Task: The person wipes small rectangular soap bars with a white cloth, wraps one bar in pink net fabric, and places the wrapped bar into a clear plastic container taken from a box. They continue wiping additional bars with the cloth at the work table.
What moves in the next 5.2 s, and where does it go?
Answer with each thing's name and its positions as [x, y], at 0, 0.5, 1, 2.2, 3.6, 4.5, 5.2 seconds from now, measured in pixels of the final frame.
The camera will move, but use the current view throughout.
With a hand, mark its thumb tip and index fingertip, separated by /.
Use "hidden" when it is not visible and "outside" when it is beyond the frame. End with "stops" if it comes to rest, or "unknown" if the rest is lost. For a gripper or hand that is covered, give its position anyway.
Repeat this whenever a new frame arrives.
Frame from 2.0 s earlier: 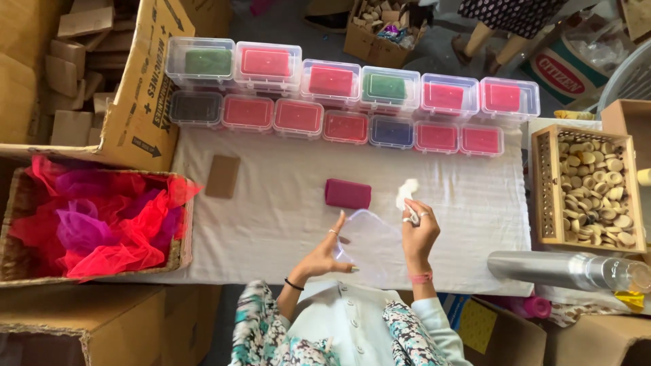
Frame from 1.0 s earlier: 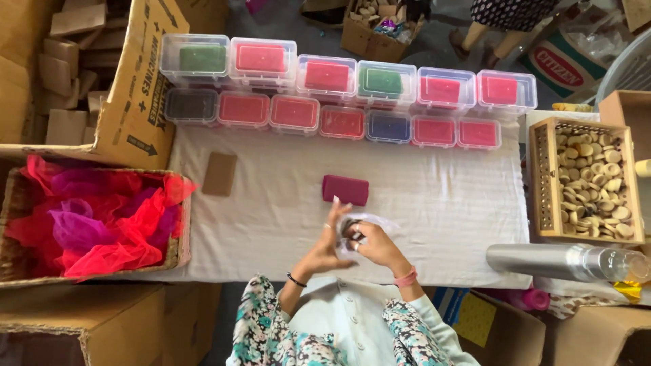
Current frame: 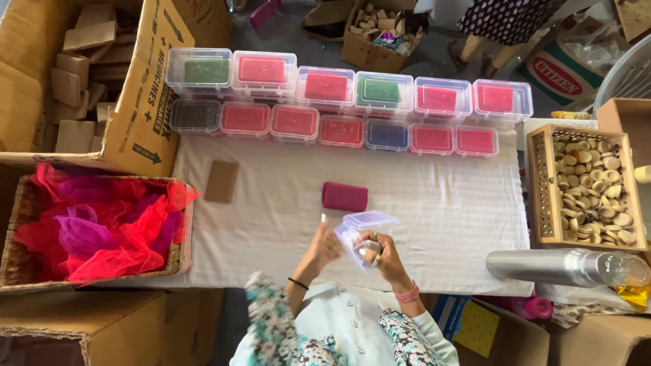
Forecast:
white wiping cloth: [364, 247] [394, 230] [335, 222] [372, 212] [396, 215] [402, 223] [402, 223]
clear plastic container with hinged lid: [361, 239] [354, 237] [343, 221] [341, 210] [302, 195] [319, 240] [331, 238]
magenta wrapped soap bar: [345, 196] [345, 196] [345, 196] [345, 196] [345, 196] [339, 199] [359, 198]
left hand: [320, 222]/[330, 224] [323, 218]/[346, 226] [318, 220]/[336, 218] [324, 216]/[345, 202] [309, 212]/[307, 207] [309, 239]/[290, 217] [306, 234]/[305, 225]
right hand: [365, 250]/[360, 246] [389, 229]/[389, 235] [338, 238]/[331, 224] [376, 217]/[373, 205] [404, 222]/[405, 210] [340, 204]/[333, 179] [361, 205]/[360, 185]

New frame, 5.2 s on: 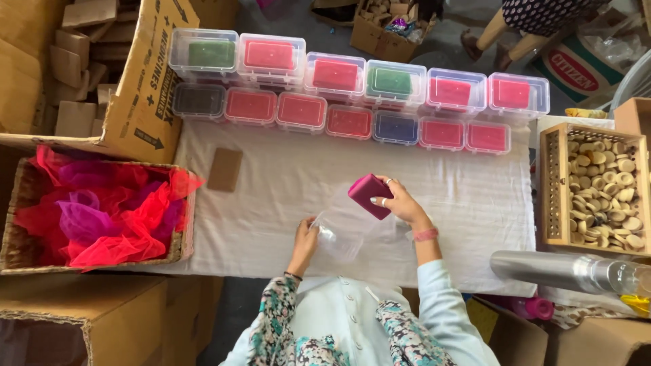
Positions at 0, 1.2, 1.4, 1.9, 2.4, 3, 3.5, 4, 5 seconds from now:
white wiping cloth: [401, 230] [401, 230] [401, 230] [401, 230] [401, 230] [401, 230] [401, 230] [401, 230] [427, 254]
clear plastic container with hinged lid: [339, 232] [347, 228] [347, 227] [344, 227] [345, 227] [360, 150] [346, 115] stops
magenta wrapped soap bar: [371, 195] [346, 233] [345, 230] [344, 227] [345, 227] [360, 150] [346, 115] stops
left hand: [314, 227]/[313, 218] [326, 222]/[324, 219] [326, 221]/[324, 218] [325, 222]/[326, 218] [326, 222]/[327, 220] [302, 229]/[285, 209] [302, 228]/[286, 208] [301, 229]/[286, 211] [281, 253]/[270, 238]
right hand: [371, 201]/[371, 180] [352, 226]/[361, 209] [389, 206]/[398, 193] [352, 254]/[351, 235] [353, 250]/[351, 237] [373, 171]/[372, 161] [362, 137]/[360, 130] [374, 204]/[379, 182] [409, 252]/[413, 233]

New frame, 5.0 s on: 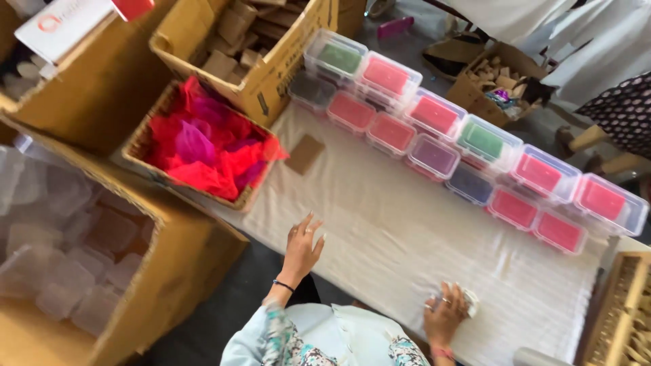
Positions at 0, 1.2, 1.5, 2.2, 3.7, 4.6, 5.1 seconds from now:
white wiping cloth: [464, 301] [387, 241] [401, 249] [446, 247] [450, 242] [448, 262] [453, 237]
tan soap bar: [230, 27] [257, 14] [320, 127] [370, 234] [406, 254] [416, 251] [402, 248]
left hand: [324, 239]/[320, 222] [257, 20]/[253, 7] [299, 136]/[286, 123] [357, 231]/[374, 227] [391, 234]/[413, 242] [398, 229]/[413, 234] [387, 226]/[418, 243]
right hand: [433, 296]/[446, 281] [375, 254]/[375, 245] [409, 261]/[408, 253] [406, 255]/[430, 237] [425, 266]/[427, 242] [442, 259]/[439, 243] [415, 258]/[416, 238]

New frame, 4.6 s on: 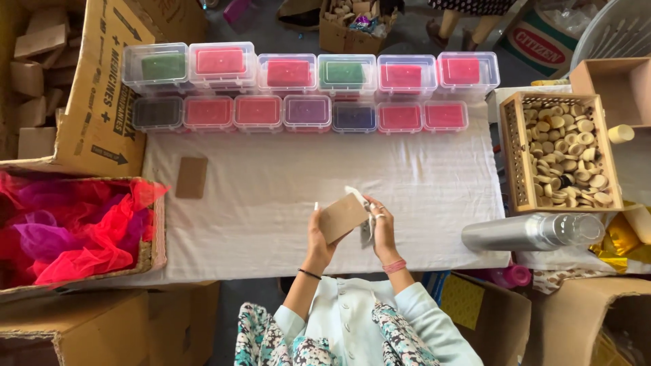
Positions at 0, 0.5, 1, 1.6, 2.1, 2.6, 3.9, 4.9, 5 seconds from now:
white wiping cloth: [363, 213] [336, 195] [336, 198] [366, 203] [361, 218] [359, 207] [351, 220] [343, 219] [353, 202]
tan soap bar: [342, 218] [330, 222] [327, 222] [341, 222] [347, 224] [348, 235] [326, 221] [314, 216] [311, 221]
left hand: [316, 208]/[336, 203] [308, 211]/[342, 209] [302, 208]/[332, 205] [336, 214]/[341, 210] [327, 215]/[334, 210] [341, 227]/[344, 228] [322, 223]/[312, 215] [302, 215]/[309, 210] [300, 213]/[319, 210]
right hand: [369, 210]/[361, 198] [337, 227]/[329, 209] [343, 220]/[339, 200] [374, 208]/[368, 197] [369, 210]/[360, 210] [362, 222]/[362, 209] [348, 229]/[349, 217] [354, 232]/[351, 218] [351, 231]/[351, 210]

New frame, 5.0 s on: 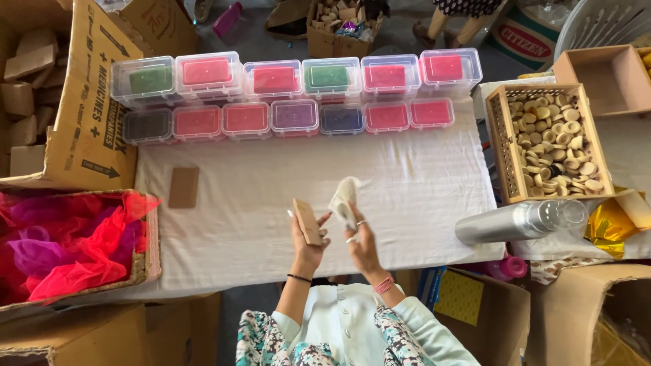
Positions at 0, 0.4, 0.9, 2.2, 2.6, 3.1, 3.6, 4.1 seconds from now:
white wiping cloth: [345, 200] [331, 202] [333, 209] [311, 194] [332, 192] [296, 191] [290, 203] [339, 199]
tan soap bar: [306, 222] [325, 230] [343, 243] [318, 223] [316, 212] [311, 184] [304, 194] [336, 229]
left hand: [295, 214]/[314, 211] [314, 217]/[328, 208] [336, 223]/[344, 231] [307, 218]/[320, 209] [310, 206]/[312, 203] [295, 200]/[311, 195] [278, 195]/[308, 197] [329, 218]/[332, 215]
right hand: [344, 229]/[344, 208] [339, 229]/[334, 205] [344, 211]/[343, 208] [321, 215]/[315, 193] [338, 197]/[328, 193] [302, 211]/[305, 190] [294, 228]/[291, 200] [357, 198]/[347, 200]

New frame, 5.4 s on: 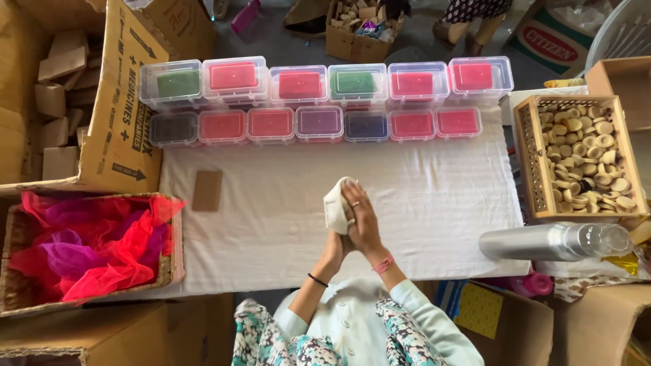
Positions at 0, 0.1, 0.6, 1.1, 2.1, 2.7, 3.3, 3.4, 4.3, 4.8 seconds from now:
white wiping cloth: [339, 205] [341, 214] [351, 206] [330, 191] [343, 184] [320, 184] [345, 175] [353, 175] [349, 187] [361, 189]
tan soap bar: [354, 240] [354, 240] [346, 218] [321, 180] [311, 193] [328, 179] [341, 200] [346, 201] [350, 216] [346, 206]
left hand: [337, 219]/[348, 212] [342, 223]/[354, 222] [336, 209]/[345, 216] [328, 202]/[338, 191] [306, 202]/[313, 191] [310, 192]/[330, 184] [329, 197]/[343, 189] [334, 201]/[348, 194] [341, 208]/[350, 205] [330, 207]/[330, 190]
right hand: [346, 207]/[344, 190] [351, 202]/[348, 204] [365, 206]/[355, 199] [332, 198]/[330, 173] [353, 185]/[358, 175] [330, 222]/[317, 191] [351, 203]/[343, 174] [354, 201]/[349, 172] [359, 183]/[356, 178] [374, 191]/[368, 183]

